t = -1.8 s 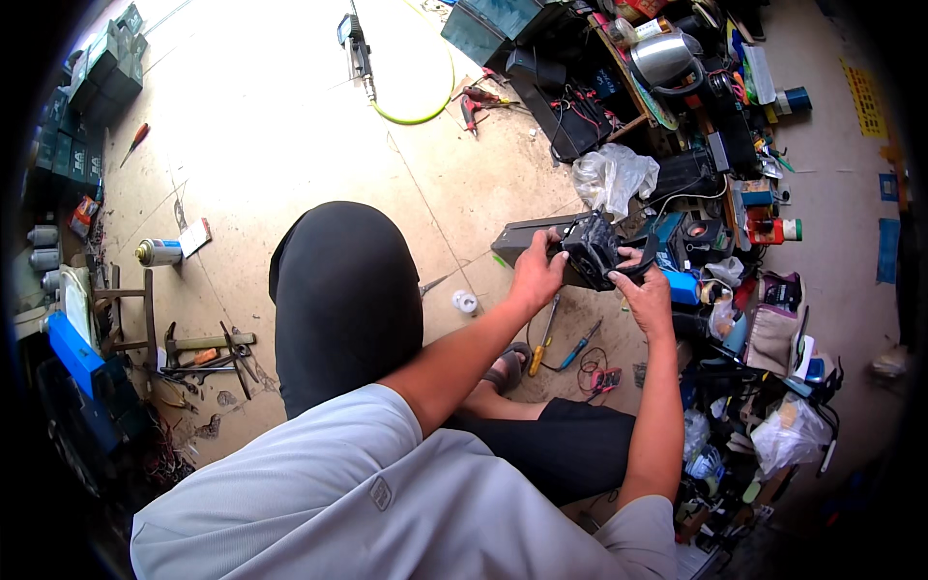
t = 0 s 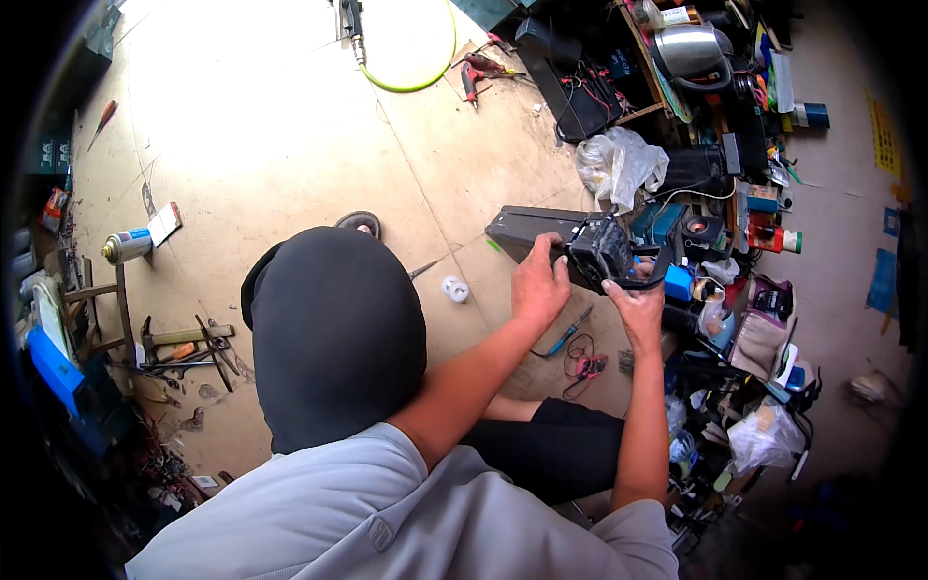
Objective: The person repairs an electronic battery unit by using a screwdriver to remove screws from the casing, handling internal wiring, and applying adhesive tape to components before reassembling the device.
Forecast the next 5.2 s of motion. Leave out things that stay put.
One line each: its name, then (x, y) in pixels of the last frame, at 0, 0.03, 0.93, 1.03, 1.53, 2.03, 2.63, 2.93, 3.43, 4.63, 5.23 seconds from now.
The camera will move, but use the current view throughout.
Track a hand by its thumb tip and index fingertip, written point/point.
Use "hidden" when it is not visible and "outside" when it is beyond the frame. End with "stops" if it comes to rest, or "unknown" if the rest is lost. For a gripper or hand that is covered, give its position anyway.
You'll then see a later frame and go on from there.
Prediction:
black battery case lid with carry handle: (606, 252) (606, 253) (610, 252) (609, 251) (608, 253) (606, 254) (607, 253) (602, 250) (592, 243) (590, 236) (584, 231)
left hand: (562, 260)/(556, 240) (563, 260)/(557, 241) (562, 261)/(559, 242) (562, 261)/(559, 242) (562, 250)/(560, 243) (588, 249)/(564, 231) (593, 243)/(562, 220) (598, 234)/(564, 212) (605, 232)/(581, 218) (588, 224)/(573, 225) (586, 222)/(565, 216)
right hand: (607, 286)/(636, 258) (606, 286)/(635, 257) (602, 288)/(631, 252) (601, 289)/(629, 255) (597, 289)/(627, 257) (591, 289)/(626, 258) (588, 286)/(617, 253) (585, 284)/(605, 251) (582, 281)/(611, 236) (599, 258)/(593, 255) (624, 251)/(614, 247)

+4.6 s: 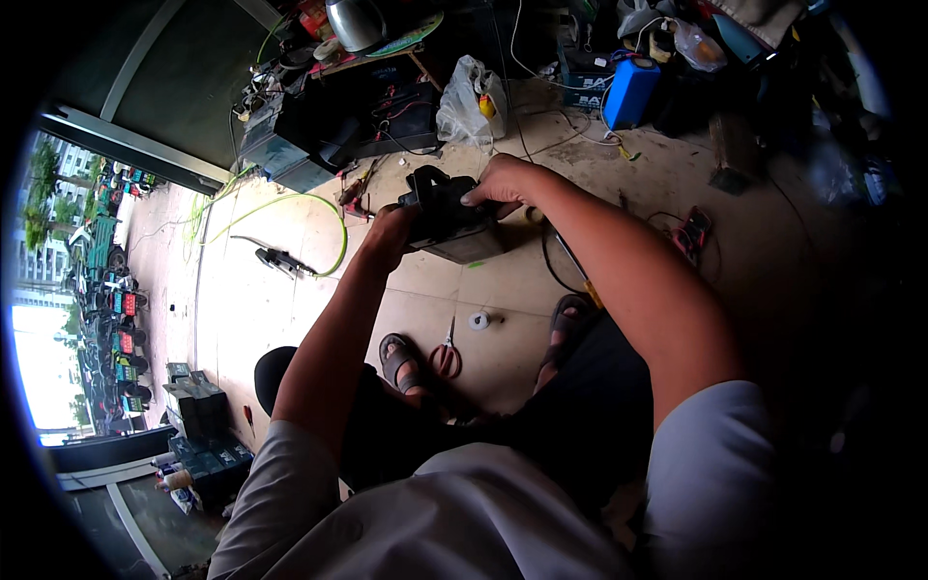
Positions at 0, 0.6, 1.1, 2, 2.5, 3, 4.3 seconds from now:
black battery case lid with carry handle: (442, 204) (446, 202) (437, 205) (439, 206) (424, 215) (418, 216) (433, 214)
left hand: (419, 209)/(430, 215) (429, 203)/(432, 213) (439, 196)/(441, 210) (457, 193)/(454, 205) (413, 204)/(444, 210) (426, 218)/(441, 203) (387, 207)/(413, 203)
right hand: (464, 205)/(479, 200) (475, 172)/(480, 174) (468, 196)/(478, 180) (456, 208)/(465, 187) (452, 204)/(465, 189) (450, 205)/(463, 186) (461, 202)/(473, 175)

